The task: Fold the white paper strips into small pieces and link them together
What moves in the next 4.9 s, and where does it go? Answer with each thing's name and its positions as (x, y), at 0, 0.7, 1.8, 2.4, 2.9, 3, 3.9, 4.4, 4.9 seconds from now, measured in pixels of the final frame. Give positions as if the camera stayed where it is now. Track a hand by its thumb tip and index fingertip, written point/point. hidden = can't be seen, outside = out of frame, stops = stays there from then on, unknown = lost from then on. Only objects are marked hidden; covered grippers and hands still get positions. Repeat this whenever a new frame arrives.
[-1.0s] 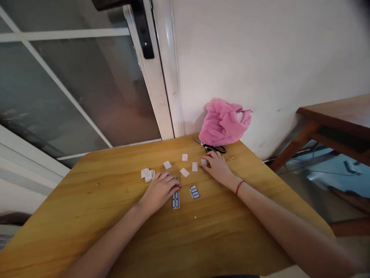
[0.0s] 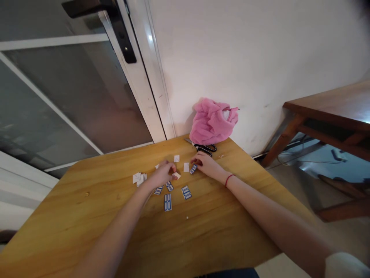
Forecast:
blue-bordered paper label piece: (157, 167) hidden (160, 169) (159, 170) (159, 170) (160, 170) (161, 169) (168, 161) (173, 163)
left hand: (175, 177)/(175, 173) (163, 175)/(173, 173) (156, 174)/(162, 171) (176, 160)/(177, 156) (175, 169)/(177, 166) (174, 170)/(177, 165) (159, 171)/(159, 165) (168, 160)/(167, 160) (175, 166)/(172, 162)
right hand: (199, 164)/(192, 164) (186, 170)/(189, 165) (198, 163)/(189, 162) (193, 174)/(197, 166) (196, 167)/(194, 165) stops

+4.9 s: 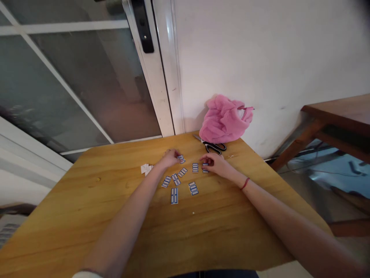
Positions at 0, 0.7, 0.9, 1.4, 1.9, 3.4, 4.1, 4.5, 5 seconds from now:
blue-bordered paper label piece: (180, 158) (193, 183) (193, 185) (190, 185) (182, 180) (161, 175) (165, 178) (166, 180) (179, 171)
left hand: (182, 161)/(180, 157) (193, 187)/(195, 181) (193, 181)/(194, 179) (190, 187)/(189, 182) (188, 185)/(186, 187) (164, 175)/(163, 173) (166, 179)/(167, 178) (165, 181)/(167, 178) (180, 171)/(183, 166)
right hand: (202, 167)/(201, 161) (202, 167)/(201, 162) (202, 167)/(201, 162) (202, 167)/(201, 163) (203, 166)/(202, 163) (209, 159)/(205, 158) (209, 159)/(205, 158) (209, 159)/(205, 158) (209, 159)/(205, 155)

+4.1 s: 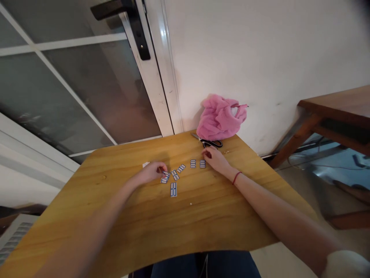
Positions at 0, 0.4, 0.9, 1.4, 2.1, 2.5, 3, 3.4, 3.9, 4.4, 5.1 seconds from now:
blue-bordered paper label piece: (165, 175) (166, 176) (178, 167) (182, 167) (182, 153) (183, 140) (184, 147) (184, 147) (188, 161) (180, 155) (179, 156)
left hand: (166, 175)/(167, 174) (165, 177)/(167, 174) (179, 167)/(181, 163) (180, 169)/(183, 165) (183, 154)/(182, 151) (184, 142)/(184, 141) (182, 148)/(185, 145) (184, 149)/(187, 149) (187, 163)/(188, 162) (177, 156)/(179, 155) (177, 158)/(178, 157)
right hand: (206, 155)/(202, 155) (206, 156)/(202, 154) (206, 155)/(202, 152) (202, 164)/(200, 154) (202, 160)/(198, 156) (201, 160)/(198, 158) (201, 160)/(198, 159) (202, 160)/(198, 159) (191, 162)/(189, 163) (183, 155)/(181, 157) (183, 157)/(181, 156)

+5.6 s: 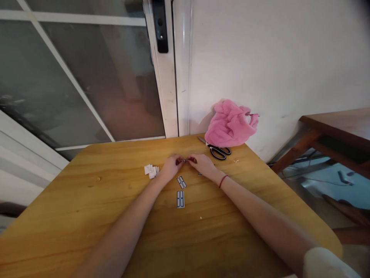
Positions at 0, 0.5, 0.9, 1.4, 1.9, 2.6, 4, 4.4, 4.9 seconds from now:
blue-bordered paper label piece: (185, 161) (188, 159) (201, 149) stops
bunch of paper label pieces: (152, 171) (152, 171) (152, 171) (152, 171) (152, 172) (154, 171) (184, 188) (164, 174) (176, 183)
left hand: (183, 162)/(185, 162) (185, 159)/(186, 160) (182, 159)/(183, 153) (179, 157)/(181, 151) (151, 173)/(152, 163) (152, 174)/(156, 170) (184, 187)/(185, 185) (164, 171)/(166, 171) (178, 181)/(177, 181)
right hand: (189, 161)/(187, 161) (189, 158)/(188, 160) (204, 149)/(203, 145) (206, 147)/(204, 147) (215, 161)/(211, 164) (216, 165)/(211, 165) (193, 186)/(196, 198) (187, 185)/(187, 185) (188, 186)/(186, 188)

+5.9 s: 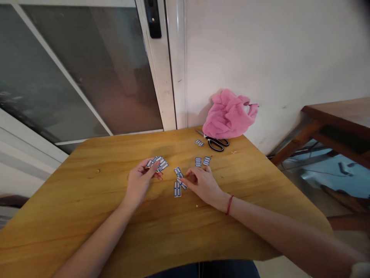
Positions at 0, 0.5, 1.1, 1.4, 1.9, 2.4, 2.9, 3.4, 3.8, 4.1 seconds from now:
bunch of paper label pieces: (158, 164) (176, 177) (176, 177) (171, 173) (171, 175) (177, 178) (169, 174) (173, 176) (180, 178) (179, 176)
left hand: (160, 163)/(161, 162) (181, 178)/(183, 176) (178, 176)/(178, 175) (174, 172)/(173, 171) (175, 173)/(174, 171) (180, 177)/(181, 177) (172, 171)/(172, 172) (176, 173)/(175, 174) (179, 175)/(185, 175) (179, 175)/(184, 173)
right hand: (182, 178)/(187, 178) (183, 178)/(187, 180) (184, 180)/(185, 185) (205, 153)/(209, 150) (207, 152)/(209, 156) (186, 176)/(190, 179) (211, 147)/(214, 148) (207, 153)/(207, 155) (186, 176)/(190, 180) (190, 171)/(191, 176)

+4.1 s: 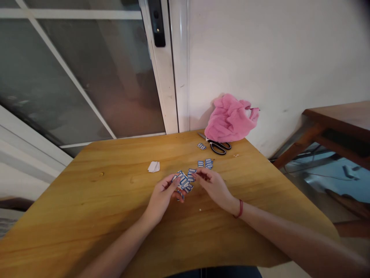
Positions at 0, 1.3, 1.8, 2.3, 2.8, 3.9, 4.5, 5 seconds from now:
left hand: (182, 178)/(187, 177) (181, 178)/(180, 181) (183, 180)/(186, 179) (184, 181)/(186, 181) (186, 182)/(186, 184) (187, 183)/(189, 181) (179, 178)/(181, 167) (180, 177)/(183, 175)
right hand: (193, 174)/(194, 179) (193, 174)/(195, 179) (190, 177)/(194, 183) (191, 176)/(196, 181) (190, 176)/(199, 182) (203, 145)/(205, 145) (202, 150)/(203, 146) (205, 145)/(207, 148)

